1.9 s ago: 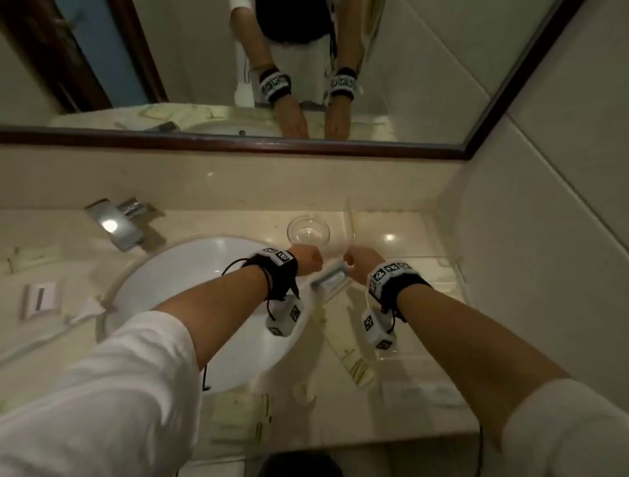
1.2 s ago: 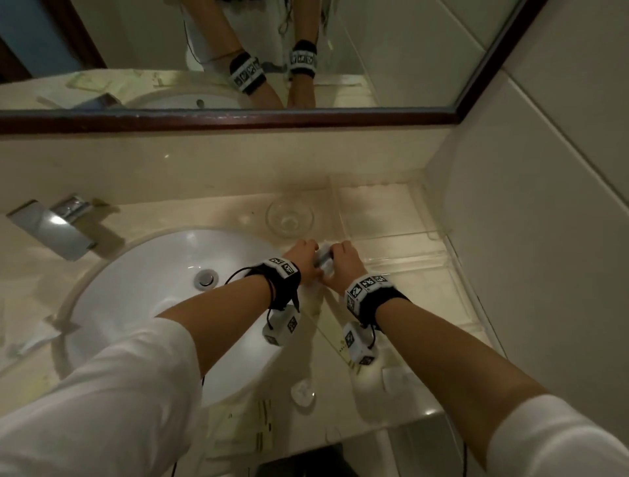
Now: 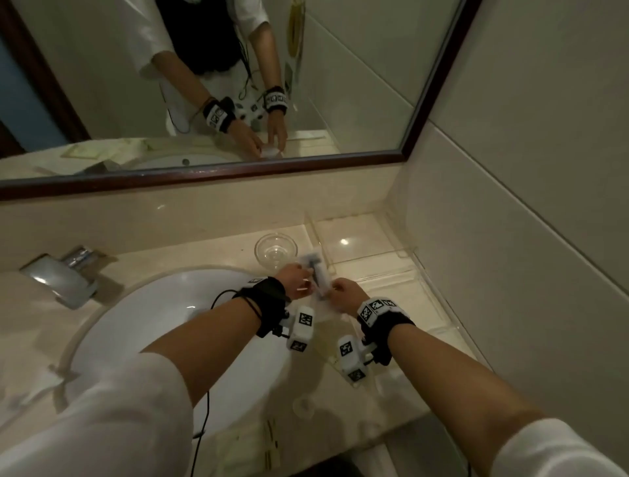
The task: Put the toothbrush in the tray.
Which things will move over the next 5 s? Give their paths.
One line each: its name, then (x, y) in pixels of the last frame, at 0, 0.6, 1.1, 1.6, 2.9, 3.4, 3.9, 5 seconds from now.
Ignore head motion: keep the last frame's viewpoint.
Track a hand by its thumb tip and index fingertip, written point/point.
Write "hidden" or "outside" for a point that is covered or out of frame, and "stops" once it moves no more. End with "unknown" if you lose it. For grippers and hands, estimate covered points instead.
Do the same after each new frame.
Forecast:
clear packet with dark item: (317, 274) (373, 279) (398, 287) (397, 291) (400, 294) (402, 293) stops
left hand: (311, 274)/(314, 272) (360, 266)/(361, 268) (382, 284)/(385, 284) (384, 287)/(390, 288) (376, 303)/(369, 301) unknown
right hand: (321, 289)/(326, 297) (394, 288)/(388, 281) (422, 286)/(424, 285) (411, 285)/(411, 294) (426, 287)/(420, 281) (428, 291)/(419, 286) (427, 289)/(420, 281) (346, 310)/(351, 304)

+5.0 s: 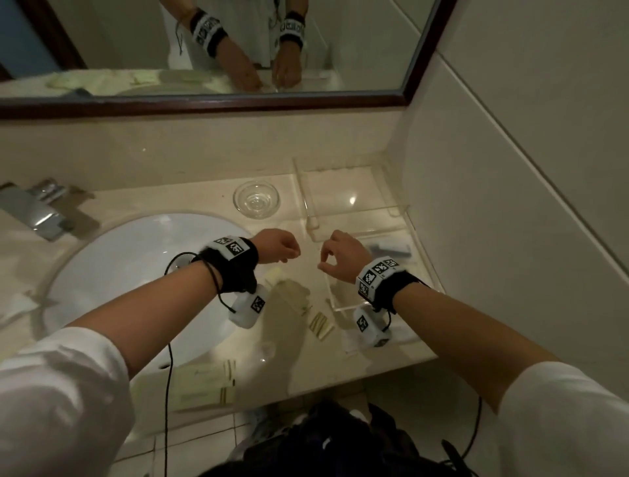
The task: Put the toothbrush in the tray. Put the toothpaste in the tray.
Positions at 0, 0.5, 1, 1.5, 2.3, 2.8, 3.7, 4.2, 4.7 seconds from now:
long yellow packet: (302, 306) (302, 306) (295, 300) (295, 299) (311, 267) (361, 269) (370, 274) stops
left hand: (298, 252)/(298, 253) (276, 278)/(277, 259) (276, 283)/(282, 265) (275, 285)/(285, 268) (288, 266)/(287, 265) (331, 263)/(327, 263) stops
right hand: (318, 264)/(325, 259) (296, 311)/(316, 288) (296, 320)/(316, 296) (295, 319)/(318, 299) (340, 267)/(345, 263) (390, 270)/(390, 271) (399, 272)/(400, 281) (400, 272)/(400, 275) (406, 268)/(407, 270)

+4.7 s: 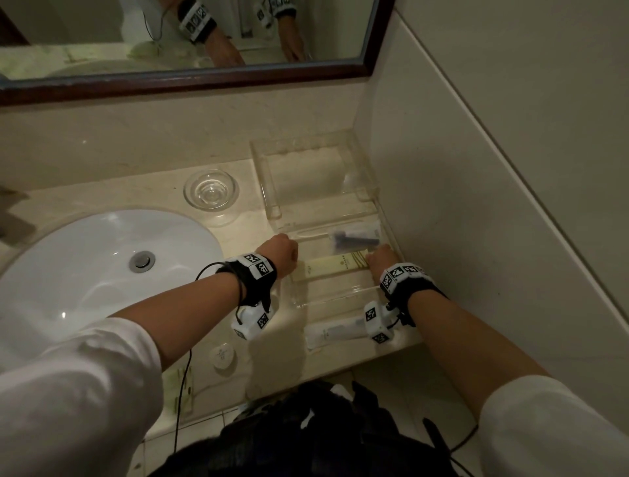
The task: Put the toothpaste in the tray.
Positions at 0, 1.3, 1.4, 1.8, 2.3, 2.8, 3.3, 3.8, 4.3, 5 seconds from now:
long white wrapped comb: (341, 330) (351, 323) (351, 323) (353, 324) (360, 308) (343, 266) (341, 274) (340, 280) stops
left hand: (293, 258)/(293, 259) (326, 339)/(324, 308) (327, 338)/(324, 306) (324, 339)/(321, 315) (327, 313)/(325, 304) (305, 268)/(302, 261) (307, 274)/(308, 268) (304, 279)/(306, 273) (307, 287)/(309, 273) (301, 287)/(301, 280)
right hand: (373, 256)/(376, 257) (385, 326)/(387, 306) (383, 327)/(384, 303) (381, 322)/(387, 310) (387, 317)/(393, 308) (382, 260)/(386, 250) (382, 262)/(379, 261) (382, 264)/(380, 262) (386, 265)/(382, 265) (384, 269)/(381, 263)

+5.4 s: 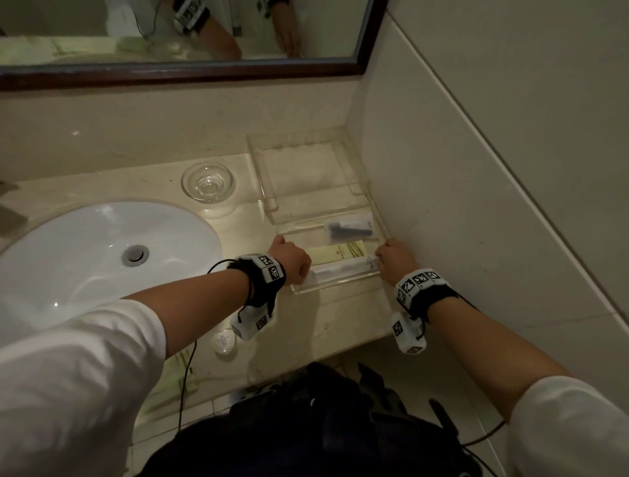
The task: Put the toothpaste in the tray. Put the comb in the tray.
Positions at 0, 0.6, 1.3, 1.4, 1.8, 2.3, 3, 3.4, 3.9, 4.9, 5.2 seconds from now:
short yellow packet: (172, 379) (172, 379) (172, 379) (172, 379) (172, 379) (172, 379) (172, 379) (172, 379) (158, 388) (242, 252) (287, 241)
left hand: (298, 273)/(299, 273) (300, 275)/(304, 270) (300, 264)/(304, 264) (298, 260)/(301, 259) (246, 255)/(241, 248) (198, 314)/(193, 305) (189, 331)/(179, 313) (163, 373)/(153, 346) (157, 384)/(144, 369) (232, 248)/(224, 248) (270, 238)/(267, 240)
right hand: (381, 258)/(380, 257) (380, 257)/(376, 250) (372, 252)/(373, 241) (366, 247)/(365, 238) (280, 239)/(276, 232) (228, 290)/(227, 280) (232, 280)/(230, 272) (186, 317)/(185, 304) (168, 363)/(162, 342) (253, 242)/(259, 237) (302, 232)/(305, 238)

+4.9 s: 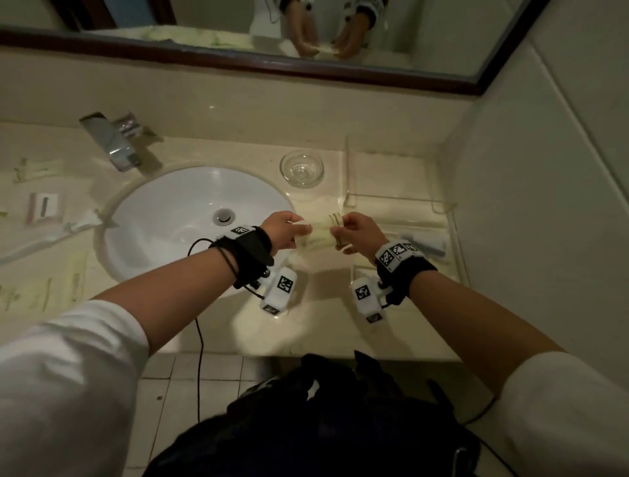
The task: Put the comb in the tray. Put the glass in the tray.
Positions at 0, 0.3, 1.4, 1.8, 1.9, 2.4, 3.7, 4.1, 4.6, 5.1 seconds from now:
short yellow packet: (319, 233) (361, 236) (384, 233) (383, 237) (383, 237) (382, 240) (372, 242) stops
small clear glass: (302, 168) (302, 168) (302, 168) (302, 168) (302, 168) (302, 168) (302, 168) (302, 168) (301, 167) (320, 145)
left hand: (310, 229)/(304, 226) (344, 230)/(342, 230) (358, 227)/(367, 225) (364, 247)/(364, 236) (364, 249)/(365, 234) (367, 251)/(369, 230) (309, 180)/(303, 182) (284, 176)/(286, 177) (289, 178)/(292, 174) (305, 151)/(304, 148)
right hand: (329, 228)/(335, 225) (376, 232)/(376, 240) (392, 235)/(397, 240) (396, 244)/(392, 231) (394, 253)/(391, 233) (393, 254)/(394, 236) (359, 173)/(365, 170) (317, 170)/(320, 172) unknown

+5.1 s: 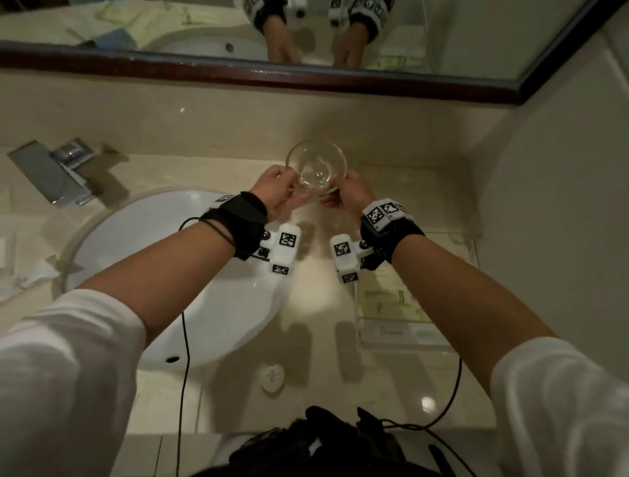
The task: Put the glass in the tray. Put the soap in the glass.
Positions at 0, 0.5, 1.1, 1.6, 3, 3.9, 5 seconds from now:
small clear glass: (316, 166) (410, 173) (412, 179) stops
left hand: (298, 179)/(297, 175) (391, 179)/(394, 180) (396, 185)/(401, 185) (395, 184)/(398, 188) (369, 206)/(372, 211) (254, 340)/(255, 341) (265, 384)/(262, 366)
right hand: (332, 181)/(327, 177) (422, 188)/(420, 185) (424, 195)/(416, 197) (422, 195)/(420, 191) (428, 212)/(441, 218) (288, 352)/(298, 336) (265, 380)/(280, 368)

